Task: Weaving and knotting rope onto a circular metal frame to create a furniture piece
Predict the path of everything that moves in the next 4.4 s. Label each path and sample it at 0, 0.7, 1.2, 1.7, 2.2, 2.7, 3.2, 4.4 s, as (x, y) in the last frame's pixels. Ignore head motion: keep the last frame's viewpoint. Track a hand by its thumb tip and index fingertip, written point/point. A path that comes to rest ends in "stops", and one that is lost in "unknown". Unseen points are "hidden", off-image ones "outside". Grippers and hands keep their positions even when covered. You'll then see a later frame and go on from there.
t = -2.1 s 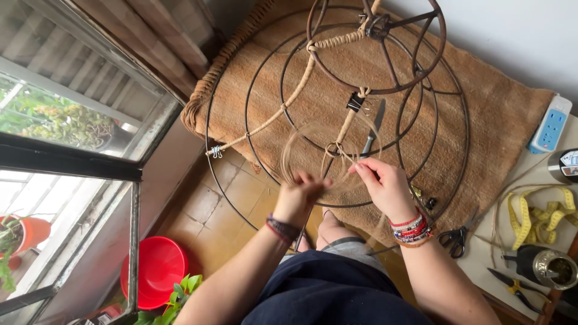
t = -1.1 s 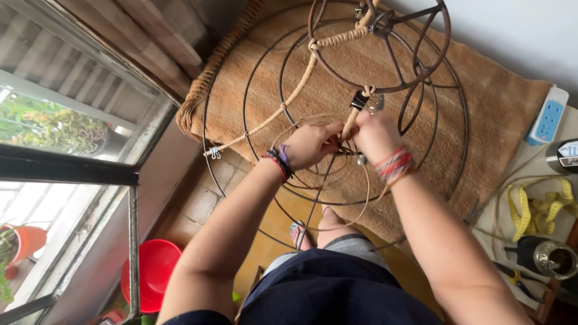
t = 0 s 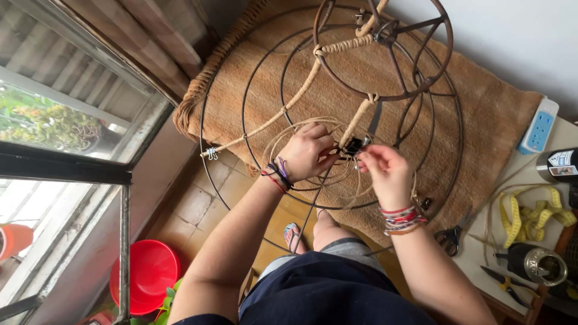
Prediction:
black binder clip: (353, 145) (341, 146) stops
long tan rope strand: (336, 162) (335, 166) (330, 163) (334, 173) (335, 175) (333, 177) (331, 171) (347, 178)
left hand: (341, 158)/(324, 156) (303, 149)/(297, 126) (275, 163)/(277, 166) (303, 194)/(305, 199) (231, 192)/(231, 203) (271, 176)/(258, 148) (275, 181)/(275, 179) (217, 207)/(209, 200)
right hand: (367, 154)/(367, 150) (376, 173)/(382, 163) (361, 202)/(361, 195) (376, 181)/(389, 171) (414, 200)/(403, 212) (388, 179)/(385, 175) (378, 160)/(377, 157) (398, 191)/(390, 183)

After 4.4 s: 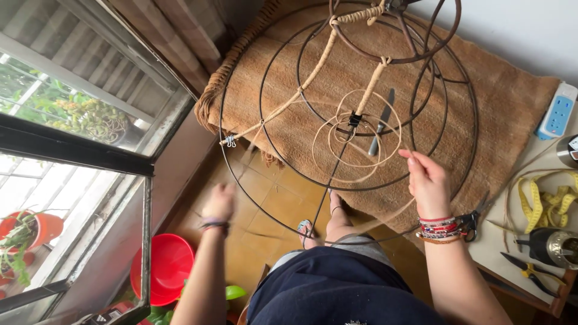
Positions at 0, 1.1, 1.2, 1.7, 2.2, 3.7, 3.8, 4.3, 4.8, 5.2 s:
long tan rope strand: (361, 152) (363, 164) (384, 158) (372, 158) (346, 150) (354, 166) (353, 164) (371, 155) (372, 157) (346, 149)
left hand: (236, 185)/(229, 179) (313, 191)/(324, 169) (291, 163)/(308, 158) (308, 178)/(318, 181) (304, 211)/(311, 217) (330, 168)/(326, 165) (335, 185)/(332, 180) (282, 152)/(259, 137) (332, 127)/(329, 121) (352, 207)/(351, 211)
right hand: (412, 159)/(404, 152) (323, 212)/(322, 218) (334, 226)/(333, 228) (336, 216)/(334, 216) (338, 185)/(326, 175) (344, 177)/(335, 168) (351, 168)/(337, 168) (390, 143)/(383, 140) (387, 139)/(391, 124) (339, 168)/(335, 160)

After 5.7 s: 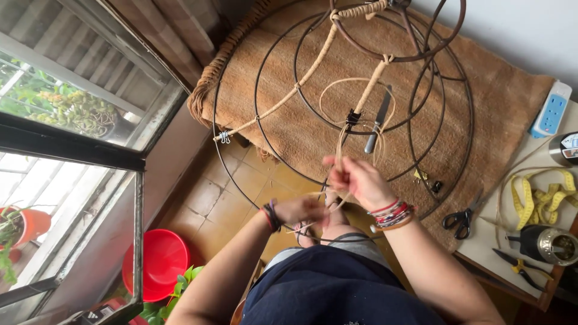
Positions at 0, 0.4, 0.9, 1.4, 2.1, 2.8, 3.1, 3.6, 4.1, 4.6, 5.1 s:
long tan rope strand: (340, 153) (339, 159) (366, 166) (378, 183) (362, 217) (319, 160) (333, 167) (349, 163) (360, 159) (336, 153) (356, 163)
left hand: (325, 210)/(328, 217) (312, 208)/(327, 215) (324, 183)/(333, 184) (321, 167)/(336, 166) (308, 188)/(307, 187) (317, 144)/(326, 142) (306, 147)/(316, 150) (335, 221)/(335, 222) (321, 223)/(325, 223) (314, 183)/(333, 182) (317, 177)/(338, 171)
right hand: (340, 170)/(324, 171) (342, 168)/(322, 166) (331, 189)/(325, 190) (333, 209)/(336, 219) (337, 198)/(330, 201) (315, 207)/(313, 191) (347, 186)/(343, 208) (366, 175)/(335, 176) (366, 180)/(345, 180) (337, 211)/(329, 213) (341, 209)/(336, 209)

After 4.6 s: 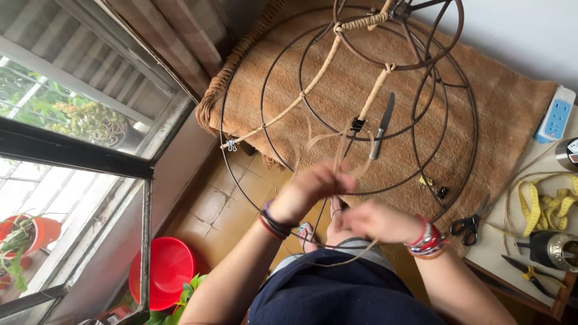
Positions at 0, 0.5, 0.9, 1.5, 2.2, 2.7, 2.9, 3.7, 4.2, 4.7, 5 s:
black binder clip: (358, 125) (358, 125) (358, 125) (358, 125) (357, 124) (365, 107) stops
long tan rope strand: (341, 158) (361, 168) (355, 173) (301, 160) (343, 134) (348, 137) (350, 136) (360, 160) (354, 157) (352, 177) (349, 172)
left hand: (321, 188)/(339, 186) (323, 181)/(344, 176) (319, 169)/(340, 169) (296, 202)/(306, 206) (339, 138)/(336, 142) (340, 148)/(337, 150) (353, 161)/(352, 161) (351, 125)/(353, 122) (356, 201)/(349, 197) (243, 156)/(242, 169) (320, 149)/(304, 117)
right hand: (343, 215)/(336, 217) (348, 213)/(342, 213) (349, 205)/(337, 206) (357, 181)/(343, 158) (362, 130)/(365, 115) (375, 111)/(378, 102) (376, 134)/(366, 130) (352, 106)/(367, 110) (369, 155)/(352, 149) (370, 147)/(357, 140) (367, 156)/(357, 147)

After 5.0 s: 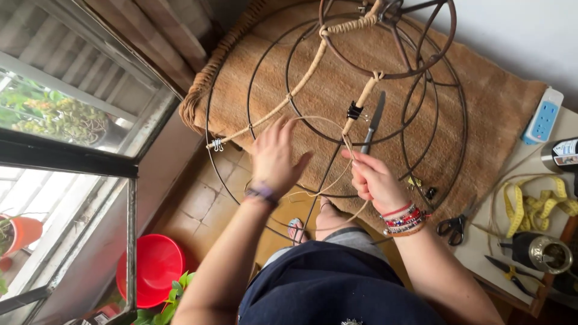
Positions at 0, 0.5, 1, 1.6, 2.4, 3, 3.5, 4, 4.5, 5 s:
long tan rope strand: (336, 179) (351, 153) (315, 139) (349, 155) (359, 153) (348, 185) (350, 191) (351, 161) (357, 153) (369, 197)
left hand: (306, 156)/(289, 122) (235, 158)/(231, 149) (227, 160)/(219, 165) (275, 113)/(284, 108) (304, 121)/(304, 82) (329, 129)/(330, 130) (318, 126)/(312, 114) (277, 148)/(266, 132) (285, 144)/(267, 136) (327, 121)/(336, 109)
right hand: (354, 163)/(345, 153) (354, 163)/(355, 149) (362, 163)/(363, 147) (362, 163)/(355, 154) (369, 159)/(367, 139) (359, 163)/(355, 154) (361, 161)/(359, 153) (358, 165)/(351, 155) (362, 159)/(360, 157) (370, 155)/(363, 146)

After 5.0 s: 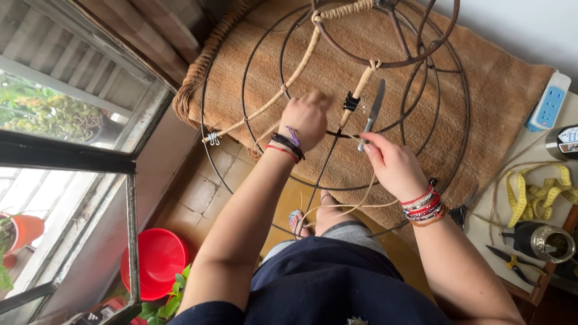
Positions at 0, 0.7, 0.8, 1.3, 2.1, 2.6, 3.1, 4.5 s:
long tan rope strand: (368, 190) (376, 174) (376, 172) (341, 137) (337, 138) (366, 183) (368, 193) (356, 182)
left hand: (324, 112)/(333, 99) (333, 125)/(342, 113) (332, 125)/(334, 119) (306, 204)/(305, 201) (248, 92)/(243, 71) (328, 117)/(339, 111) (322, 131)/(321, 120) (323, 118)/(333, 113)
right hand: (369, 147)/(361, 137) (353, 100)/(355, 102) (354, 110)/(358, 105) (354, 150)/(341, 143) (358, 148)/(349, 133) (358, 124)/(363, 127) (358, 120)/(362, 111) (361, 141)/(368, 148)

